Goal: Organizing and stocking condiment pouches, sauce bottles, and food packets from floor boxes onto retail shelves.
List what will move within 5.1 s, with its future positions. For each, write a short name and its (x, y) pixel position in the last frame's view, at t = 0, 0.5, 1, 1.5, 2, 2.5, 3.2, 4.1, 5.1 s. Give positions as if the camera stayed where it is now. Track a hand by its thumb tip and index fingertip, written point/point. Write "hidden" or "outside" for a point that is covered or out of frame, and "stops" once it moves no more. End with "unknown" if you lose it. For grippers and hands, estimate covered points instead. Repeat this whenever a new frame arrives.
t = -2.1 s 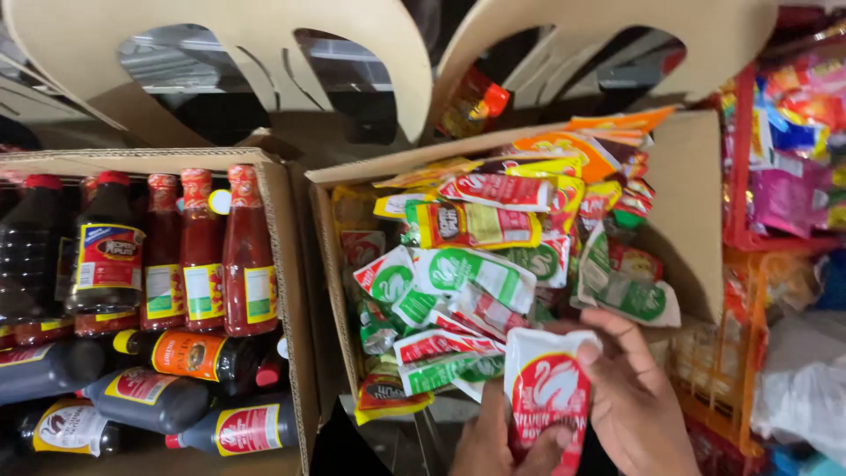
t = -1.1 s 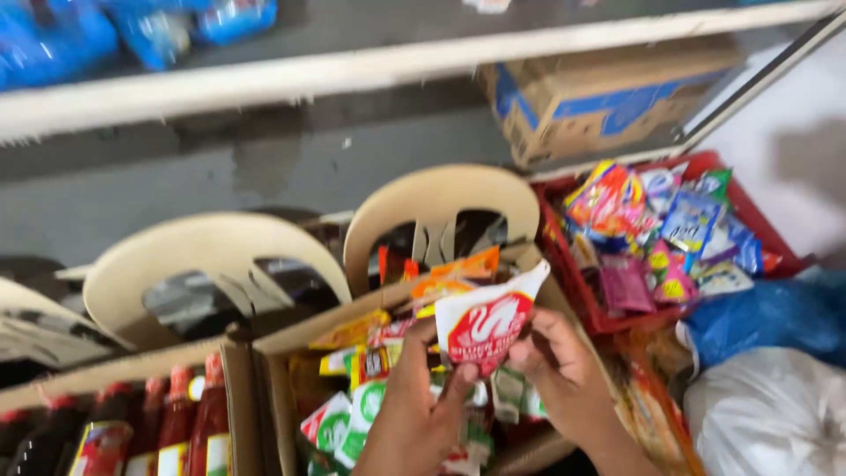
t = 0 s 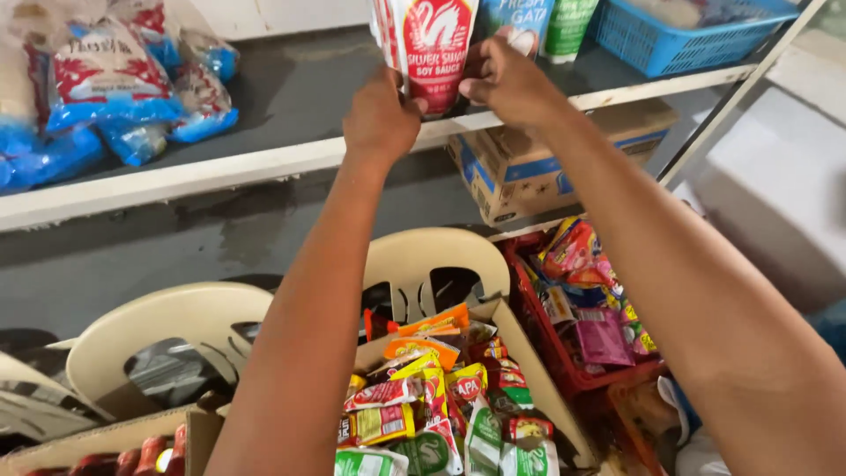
green and white vinegar pouch: (482, 438) (482, 438) (482, 438) (482, 438) (490, 441) (496, 474) (505, 446) (430, 452) (430, 452)
red and white soy sauce pouch: outside outside outside outside outside outside outside outside (416, 426)
left hand: (421, 103)/(401, 83) (426, 114)/(408, 105) unknown
right hand: (461, 88)/(462, 65) (458, 109)/(458, 89) unknown

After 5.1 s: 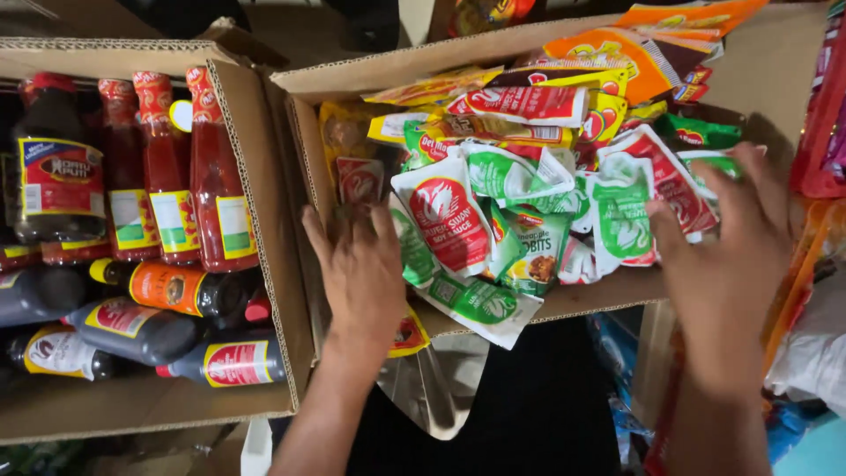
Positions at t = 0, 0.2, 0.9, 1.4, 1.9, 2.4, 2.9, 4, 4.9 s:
small red and white soy sauce pouch: (447, 216) (447, 216) (437, 233) (556, 273) (520, 254) (601, 288) hidden hidden hidden
left hand: (388, 251)/(371, 211) (440, 318)/(453, 283) (507, 371)/(529, 328) (549, 318)/(514, 250) (525, 291)/(498, 236) (553, 319)/(549, 266) outside unknown
right hand: (657, 211)/(690, 182) (515, 266)/(516, 229) (460, 241)/(464, 212) (524, 299)/(536, 255) (591, 239)/(591, 211) (676, 274)/(631, 254) outside unknown

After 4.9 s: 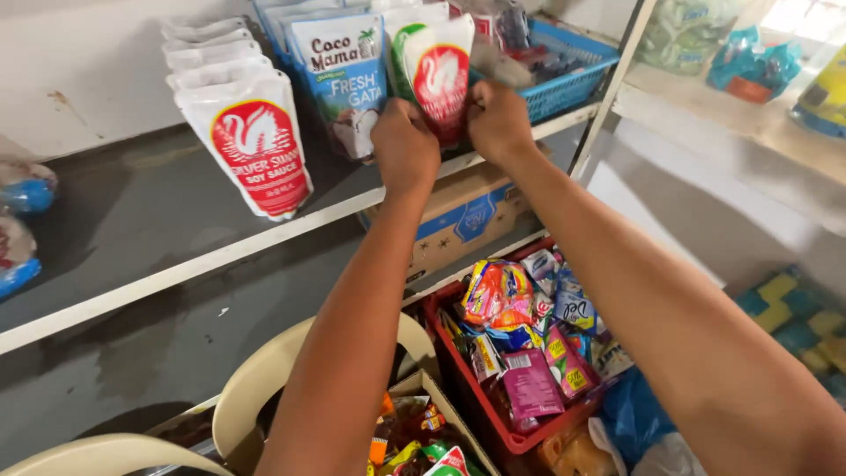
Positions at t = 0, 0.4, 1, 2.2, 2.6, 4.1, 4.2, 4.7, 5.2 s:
small red and white soy sauce pouch: (440, 79) (439, 71) (434, 69) (443, 126) stops
left hand: (416, 121)/(417, 118) (429, 135)/(416, 120) (436, 140)/(431, 127) (444, 278)/(451, 231) unknown
right hand: (474, 105)/(468, 102) (471, 120)/(473, 112) (463, 126)/(456, 119) (476, 251)/(473, 246) outside outside outside outside outside

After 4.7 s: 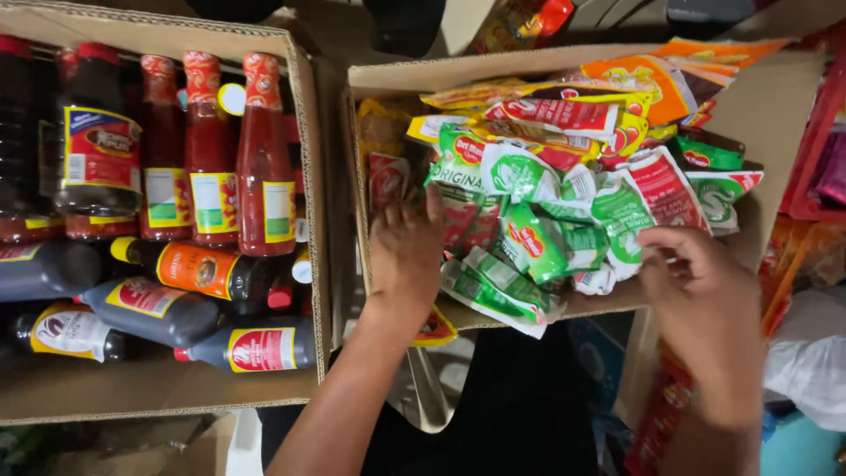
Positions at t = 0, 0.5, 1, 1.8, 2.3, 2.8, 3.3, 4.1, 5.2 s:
green and white vinegar pouch: (492, 299) (484, 285) (521, 281) (395, 283) (510, 339) (564, 349) (601, 408) outside hidden
green vinegar pouch with red corner: (509, 278) (504, 268) (556, 255) (489, 236) (480, 242) stops
green vinegar pouch with red corner: (392, 216) (399, 205) (407, 193) (408, 160) stops
left hand: (417, 235)/(421, 196) (418, 240)/(424, 207) (518, 315)/(502, 223) (407, 320)/(393, 278) (510, 363)/(492, 316) (544, 365)/(553, 340) (552, 360)/(568, 375) outside unknown
right hand: (638, 262)/(639, 238) (505, 324)/(507, 278) (568, 282)/(570, 251) (522, 256)/(540, 216) (584, 265)/(560, 253) (634, 319)/(621, 318) (639, 380)/(548, 352) outside unknown

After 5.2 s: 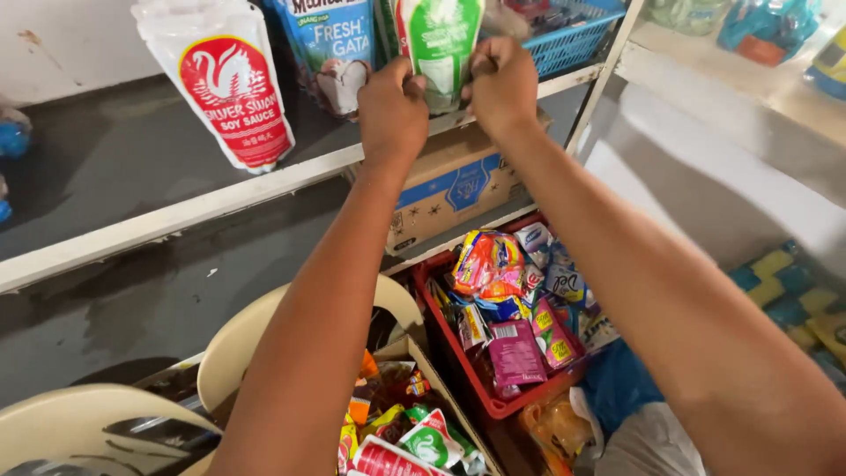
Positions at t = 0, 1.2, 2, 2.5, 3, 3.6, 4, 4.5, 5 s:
green and white vinegar pouch: (443, 42) (455, 55) (461, 67) (430, 114) stops
left hand: (420, 78)/(414, 70) (447, 114)/(428, 97) (450, 125)/(437, 110) outside/(409, 455) outside outside outside outside outside
right hand: (473, 52)/(470, 57) (471, 108)/(485, 90) (477, 116)/(499, 86) (441, 426)/(442, 409) outside outside outside outside outside

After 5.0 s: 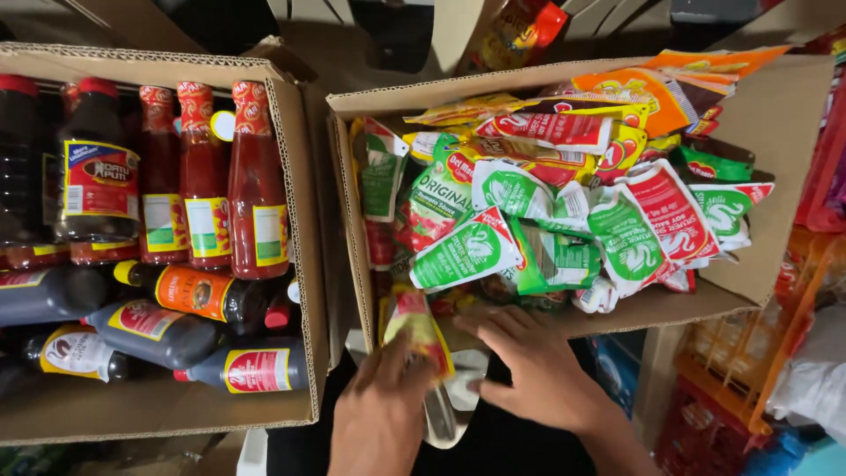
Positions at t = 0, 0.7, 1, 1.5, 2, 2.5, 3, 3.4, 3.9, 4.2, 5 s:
red and yellow Datu Puti pouch: (416, 333) (435, 425) (452, 377) (447, 382) (445, 374) (561, 349) (630, 360) (700, 307) hidden hidden hidden
left hand: (412, 384)/(430, 367) (421, 421)/(401, 379) (460, 413)/(452, 378) (446, 397)/(452, 376) (442, 396)/(435, 372) (530, 380)/(514, 338) (571, 373)/(571, 359) (646, 321)/(645, 289) unknown
right hand: (478, 385)/(461, 318) (425, 472)/(403, 432) (457, 428)/(443, 404) (482, 431)/(477, 413) (480, 379)/(477, 379) (606, 358)/(596, 340) (675, 380)/(660, 361) (716, 309)/(703, 299) unknown

